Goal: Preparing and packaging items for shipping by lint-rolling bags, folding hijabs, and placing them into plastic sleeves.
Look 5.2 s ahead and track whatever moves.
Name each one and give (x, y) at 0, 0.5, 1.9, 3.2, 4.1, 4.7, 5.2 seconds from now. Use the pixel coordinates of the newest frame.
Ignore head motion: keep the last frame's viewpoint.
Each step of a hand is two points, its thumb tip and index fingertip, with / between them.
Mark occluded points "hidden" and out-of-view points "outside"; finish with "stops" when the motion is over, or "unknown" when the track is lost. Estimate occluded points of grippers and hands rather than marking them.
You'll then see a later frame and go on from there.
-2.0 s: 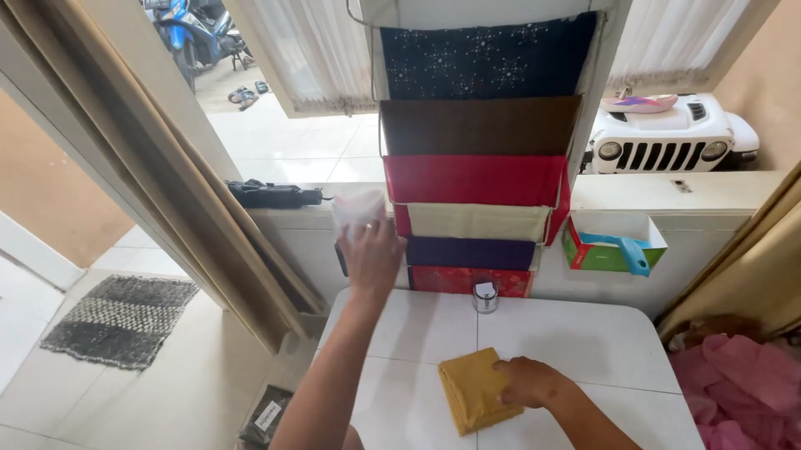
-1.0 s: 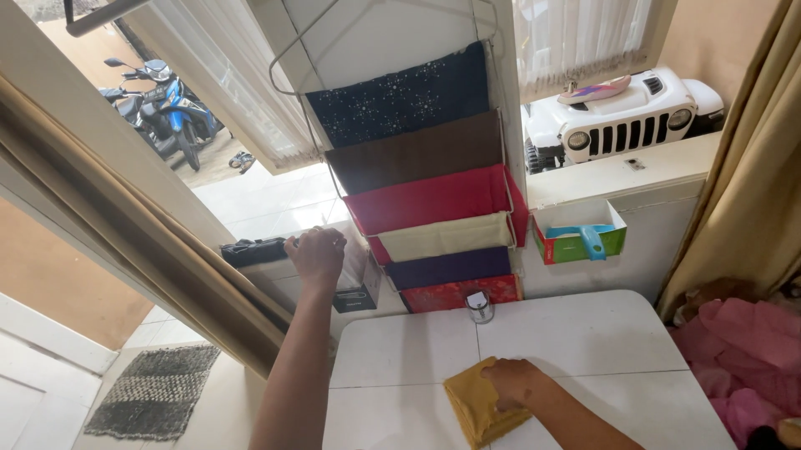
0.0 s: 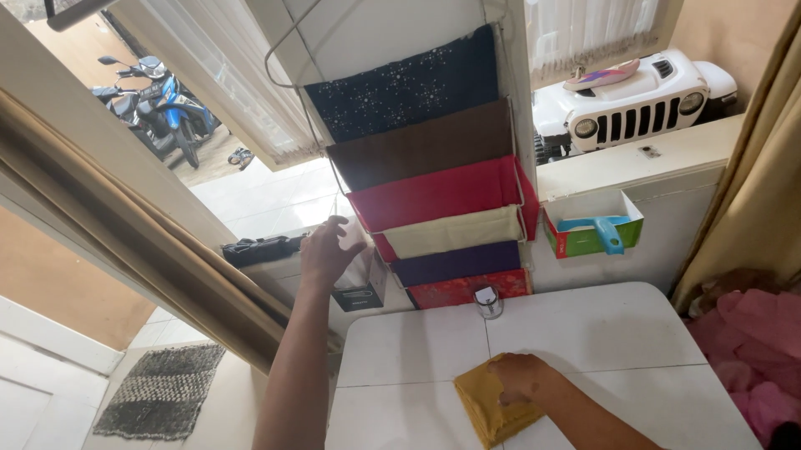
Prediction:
clear plastic sleeve: hidden hidden (355, 271) (443, 392) (440, 377) (426, 382) (408, 376)
clear plastic sleeve: hidden hidden (364, 269) (531, 351) (565, 370) (588, 361) (531, 373)
left hand: (367, 242)/(347, 224) (363, 224)/(352, 222) (335, 267)/(350, 277) (417, 362)/(416, 362) (422, 363)/(406, 344) (406, 375)/(399, 372) (422, 380)/(424, 370)
right hand: (502, 406)/(491, 369) (499, 408)/(487, 370) (466, 374)/(463, 346) (558, 317)/(554, 311) (614, 324)/(612, 315) (614, 347)/(648, 318) (429, 402)/(436, 329)

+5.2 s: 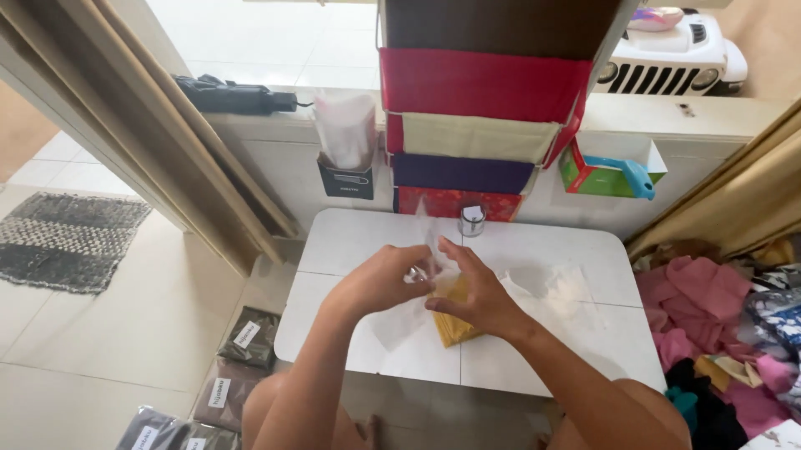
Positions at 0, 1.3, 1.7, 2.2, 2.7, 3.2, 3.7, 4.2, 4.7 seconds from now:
clear plastic sleeve: (413, 281) (457, 283) (481, 283) (492, 269) (490, 258) (480, 272) (476, 257) (497, 198) (512, 209)
left hand: (429, 288)/(430, 278) (442, 270)/(450, 262) (465, 269)/(471, 258) (484, 267)/(484, 240) (461, 251)/(471, 239) (460, 254)/(471, 241) (481, 242)/(449, 187) (485, 241)/(481, 228) (479, 240)/(475, 239)
right hand: (423, 309)/(439, 240) (477, 280)/(468, 264) (487, 274)/(484, 259) (507, 260)/(511, 246) (513, 265)/(527, 215) (514, 279)/(509, 260) (518, 259)/(517, 249) (558, 232)/(562, 226) (544, 243)/(543, 230)

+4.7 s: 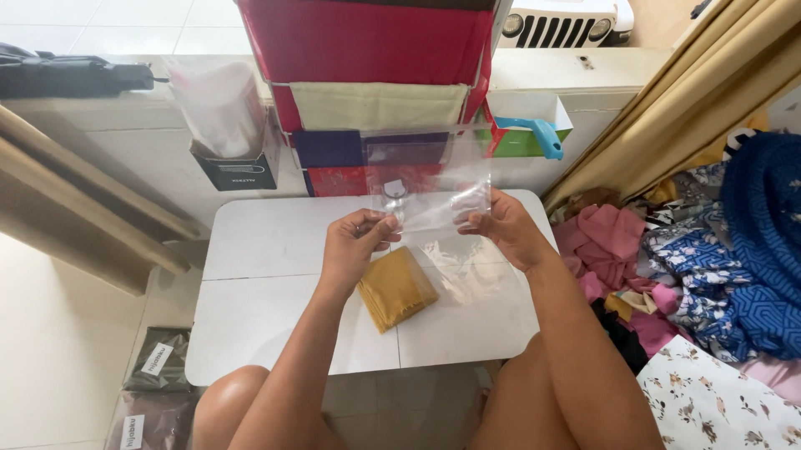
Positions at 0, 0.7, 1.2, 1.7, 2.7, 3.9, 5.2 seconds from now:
clear plastic sleeve: (428, 181) (360, 157) (160, 112) (200, 125) (208, 123) (189, 120) (282, 232)
left hand: (397, 220)/(394, 218) (344, 199)/(348, 203) (194, 166)/(187, 161) (234, 149)/(220, 137) (196, 150)/(216, 155) (217, 148)/(203, 141) (150, 174)/(144, 172)
right hand: (465, 215)/(462, 200) (390, 186)/(390, 170) (216, 106)/(222, 98) (247, 112)/(250, 94) (254, 133)/(264, 129) (257, 146)/(283, 132) (297, 229)/(324, 215)

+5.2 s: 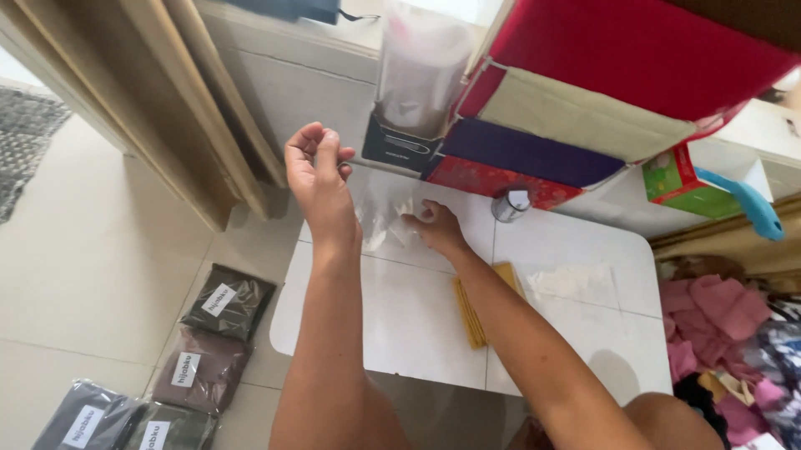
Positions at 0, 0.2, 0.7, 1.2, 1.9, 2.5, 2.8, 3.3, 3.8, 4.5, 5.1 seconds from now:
folded mustard-yellow hijab: (486, 304) (486, 304) (486, 304) (486, 304) (486, 304) (486, 304) (486, 304) (486, 304) (486, 304) (493, 310) (543, 292)
clear plastic sleeve: (388, 215) (401, 229) stops
clear plastic sleeve: (572, 294) (572, 294) (630, 324) (656, 325) outside (568, 296) (588, 291) (614, 302) (640, 332) (454, 330) (463, 302)
left hand: (332, 136)/(321, 131) (360, 141)/(352, 135) (488, 289)/(487, 258) (555, 303)/(564, 277) (541, 251)/(527, 241) (490, 230)/(485, 225) (494, 231)/(483, 231) (483, 242)/(471, 241) (567, 293)/(564, 207) (421, 357)/(426, 317) (453, 327)/(436, 294)
right hand: (402, 215)/(425, 204) (465, 266)/(469, 232) (572, 324)/(577, 301) (551, 318)/(549, 316) outside/(673, 266) (544, 403)/(556, 252) (532, 315)/(530, 259) (613, 277)/(601, 267) (590, 304)/(591, 293) (503, 275)/(503, 271) (554, 292)/(555, 277)

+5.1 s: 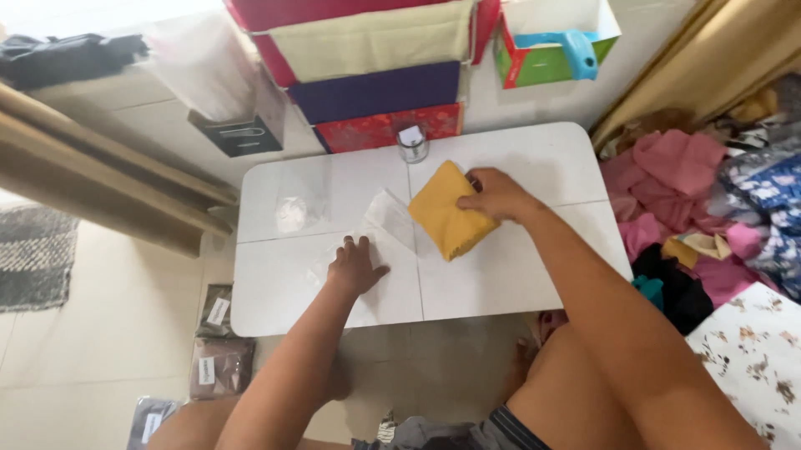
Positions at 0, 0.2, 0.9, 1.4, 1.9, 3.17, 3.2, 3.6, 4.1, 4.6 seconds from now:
folded mustard-yellow hijab: (453, 210) (498, 193) (457, 296) (407, 188) (415, 202) (423, 192) (425, 191) (433, 218) (436, 229) (428, 201)
clear plastic sleeve: (369, 244) (407, 237) (371, 266) stops
left hand: (383, 270)/(364, 246) (413, 260)/(399, 235) (437, 293)/(437, 287) (389, 208)/(396, 182) (393, 196)/(397, 183) (404, 179)/(404, 176) (405, 180)/(408, 175) (397, 210)/(409, 197) (392, 232)/(418, 213) (406, 217)/(408, 193)
right hand: (449, 206)/(461, 192) (502, 193)/(513, 174) (449, 275)/(440, 229) (523, 135)/(420, 160) (423, 204)/(421, 171) (447, 158)/(441, 137) (451, 157)/(443, 137) (440, 204)/(431, 164) stops

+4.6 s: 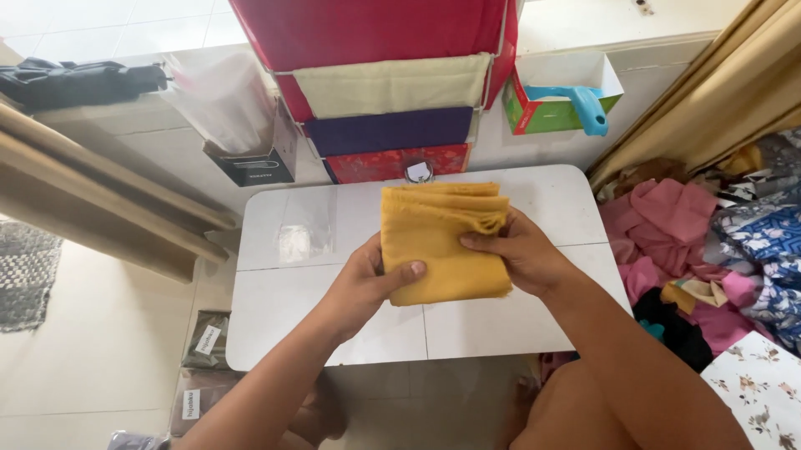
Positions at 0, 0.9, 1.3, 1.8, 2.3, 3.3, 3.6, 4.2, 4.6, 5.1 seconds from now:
folded mustard-yellow hijab: (444, 244) (451, 264) (449, 248) (429, 267) (432, 261) (509, 264) (485, 265) (481, 284) (478, 284) (466, 291)
clear plastic sleeve: (400, 319) (400, 319) (400, 319) (400, 319) (400, 319) (406, 300) (406, 305) (403, 300) (410, 294) (411, 289)
left hand: (429, 264)/(429, 239) (421, 271)/(438, 256) (448, 309)/(429, 222) (442, 270)/(407, 245) (448, 267)/(425, 234) (430, 305)/(437, 289) (433, 293)/(435, 282) (435, 289)/(434, 286) (427, 276)/(428, 274) (446, 275)/(448, 271)
right hand: (460, 244)/(451, 204) (478, 245)/(458, 232) (483, 250)/(467, 236) (478, 337)/(441, 263) (447, 298)/(443, 273) (508, 274)/(495, 245) (488, 276)/(479, 251) (482, 293)/(470, 267) (471, 293)/(470, 263) (463, 311)/(454, 246)

